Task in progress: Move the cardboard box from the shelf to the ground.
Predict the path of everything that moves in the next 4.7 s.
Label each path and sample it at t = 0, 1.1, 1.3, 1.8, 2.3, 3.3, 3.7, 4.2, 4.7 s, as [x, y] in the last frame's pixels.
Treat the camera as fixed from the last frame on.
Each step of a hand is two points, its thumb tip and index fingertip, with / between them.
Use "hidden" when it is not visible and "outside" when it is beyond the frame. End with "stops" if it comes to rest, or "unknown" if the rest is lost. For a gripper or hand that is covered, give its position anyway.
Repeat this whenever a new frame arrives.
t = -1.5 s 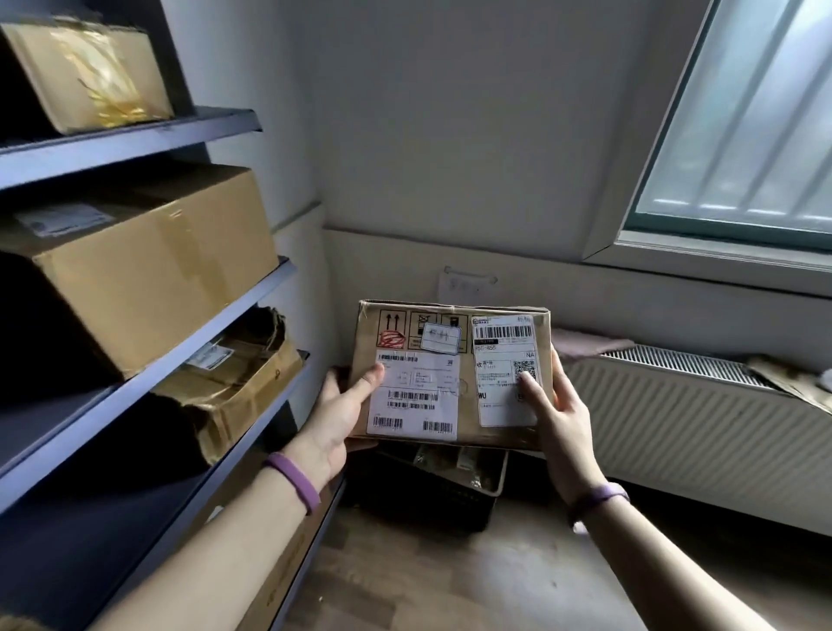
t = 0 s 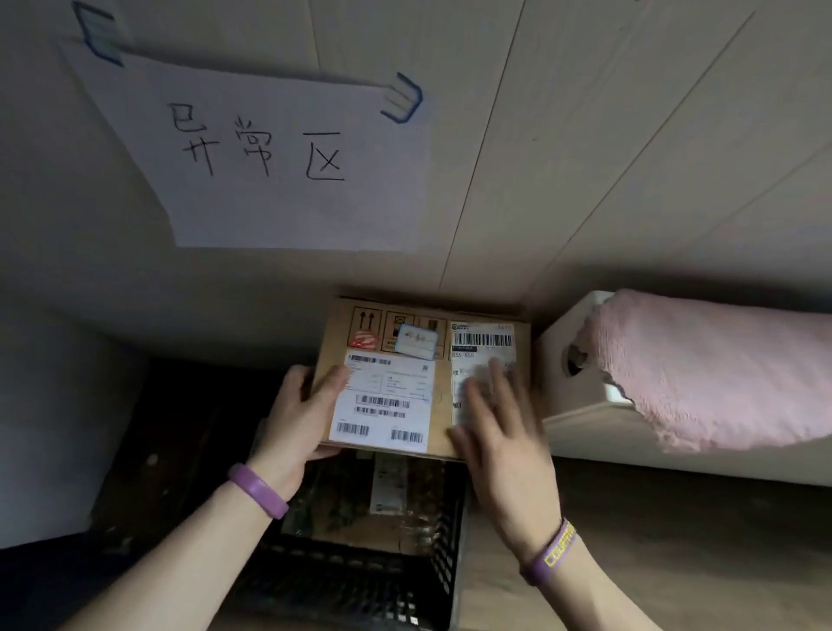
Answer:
cardboard box with shipping labels and red sticker: [422, 380] [364, 452] hidden hidden hidden hidden hidden hidden hidden
right hand: [457, 420]/[471, 378] outside unknown

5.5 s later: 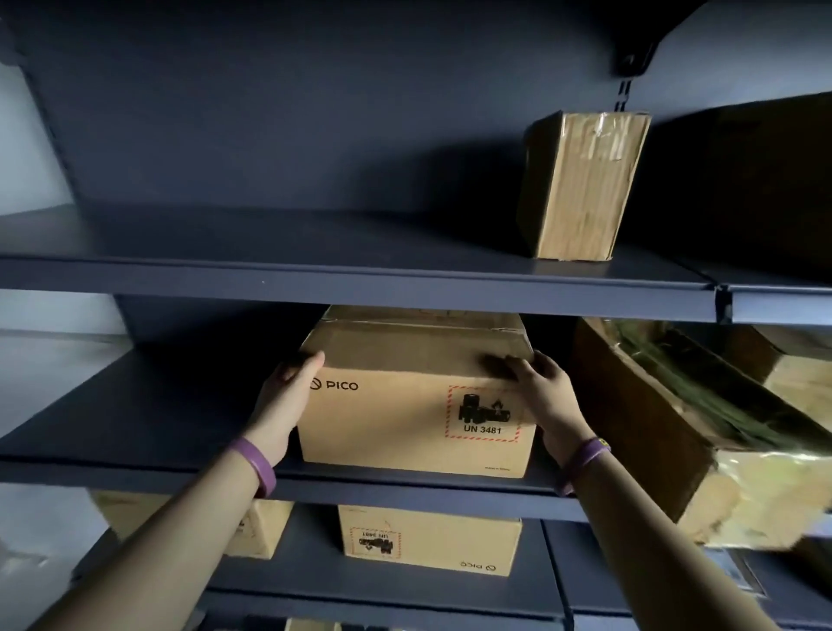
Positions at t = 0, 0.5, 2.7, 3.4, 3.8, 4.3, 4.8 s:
PICO cardboard box with blue-edged sticker: [419, 393] [434, 444] [467, 617] [522, 587] [480, 577] [450, 608] outside
left hand: [325, 348]/[313, 359] [310, 439]/[306, 452] outside outside outside outside outside
right hand: [507, 356]/[513, 351] [557, 439]/[567, 413] outside outside outside/[777, 603] outside/[705, 593] outside

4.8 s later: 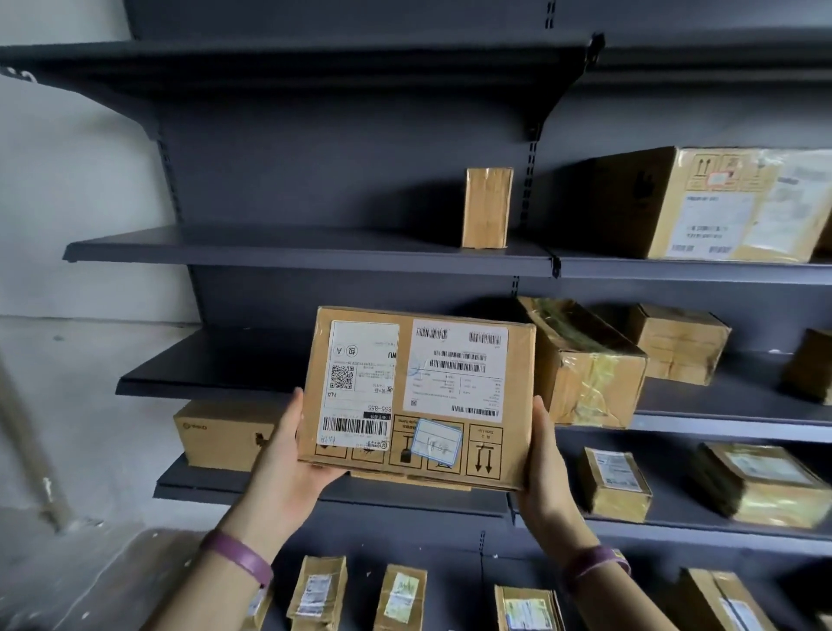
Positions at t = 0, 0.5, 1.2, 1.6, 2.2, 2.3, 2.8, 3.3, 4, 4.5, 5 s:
PICO cardboard box with blue-edged sticker: [417, 397] [484, 511] outside outside outside outside outside outside outside outside outside
left hand: [305, 390]/[340, 381] [383, 482]/[424, 488] outside outside outside outside outside outside outside outside outside
right hand: [531, 394]/[487, 386] [627, 550]/[571, 536] outside unknown

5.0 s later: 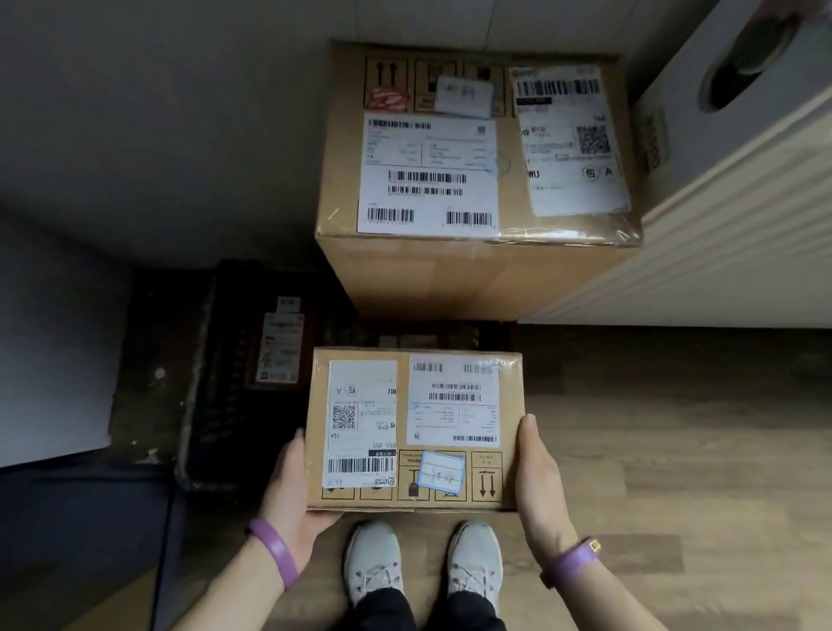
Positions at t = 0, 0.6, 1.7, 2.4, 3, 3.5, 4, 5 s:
PICO cardboard box with blue-edged sticker: [415, 429] [419, 454] hidden hidden hidden hidden hidden hidden
left hand: [310, 427]/[338, 427] [300, 436]/[306, 432] unknown
right hand: [526, 415]/[483, 429] [509, 427]/[499, 421] unknown

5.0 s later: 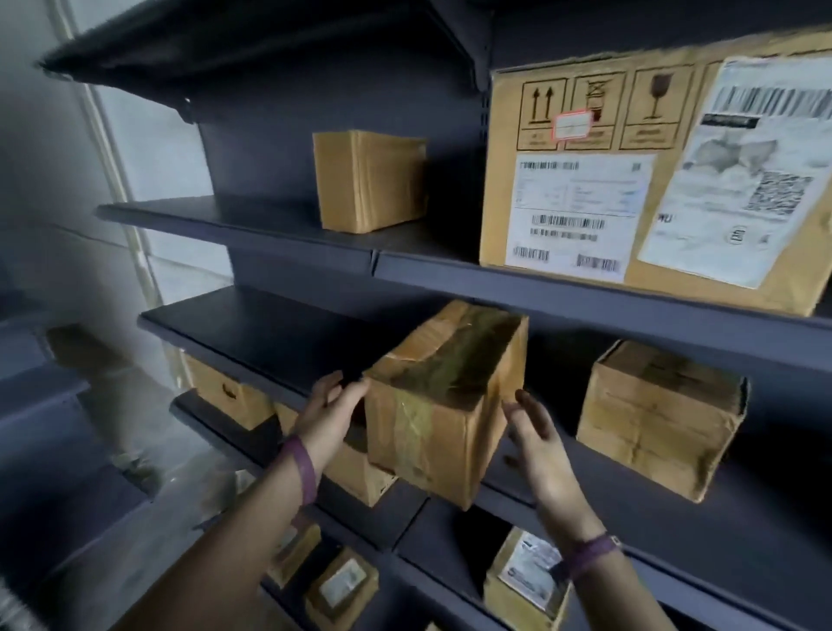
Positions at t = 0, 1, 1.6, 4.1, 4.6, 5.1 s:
long worn cardboard box with yellowish tape: [446, 397] [437, 409] [382, 467] hidden hidden hidden
left hand: [364, 376]/[348, 369] [380, 407]/[381, 400] [250, 520]/[295, 477] unknown
right hand: [503, 396]/[512, 384] [450, 426]/[459, 407] [378, 532]/[377, 509] unknown

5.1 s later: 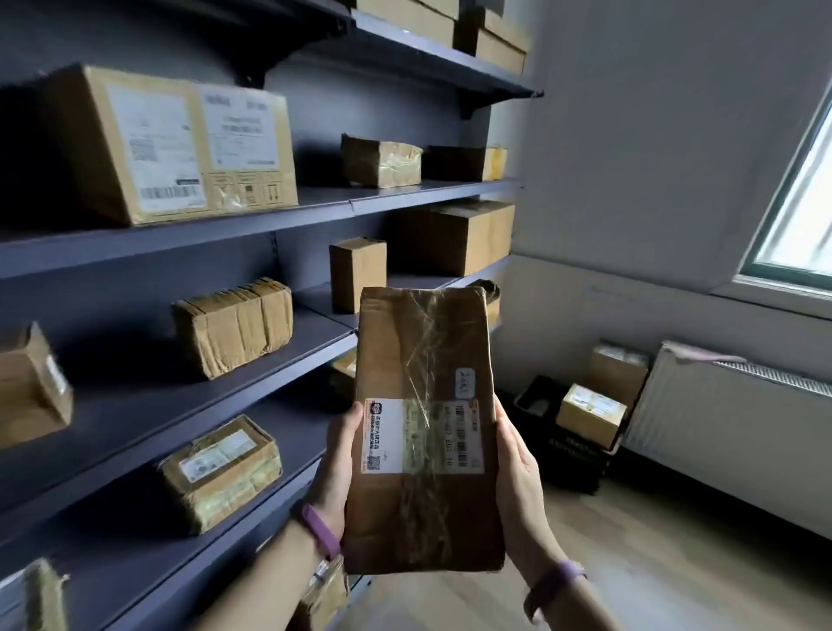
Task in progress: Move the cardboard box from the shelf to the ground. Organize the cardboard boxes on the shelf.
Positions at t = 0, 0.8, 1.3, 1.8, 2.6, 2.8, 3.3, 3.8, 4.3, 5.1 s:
long worn cardboard box with yellowish tape: [424, 429] [571, 338] [580, 301] [588, 293] [544, 374] [543, 388] [537, 418] stops
left hand: [364, 395]/[391, 407] [547, 305]/[561, 315] [562, 267]/[574, 272] [580, 261]/[585, 275] [541, 343]/[544, 352] [541, 354]/[542, 365] [520, 387]/[522, 399] [534, 390]/[533, 389] [557, 338]/[555, 341] [538, 254]/[531, 254]
right hand: [501, 413]/[489, 385] [626, 324]/[620, 312] [619, 282]/[614, 276] [621, 274]/[617, 269] [572, 348]/[568, 343] [567, 364]/[563, 365] [559, 389]/[560, 392] [553, 398]/[557, 402] [566, 343]/[564, 347] [544, 253]/[537, 253]

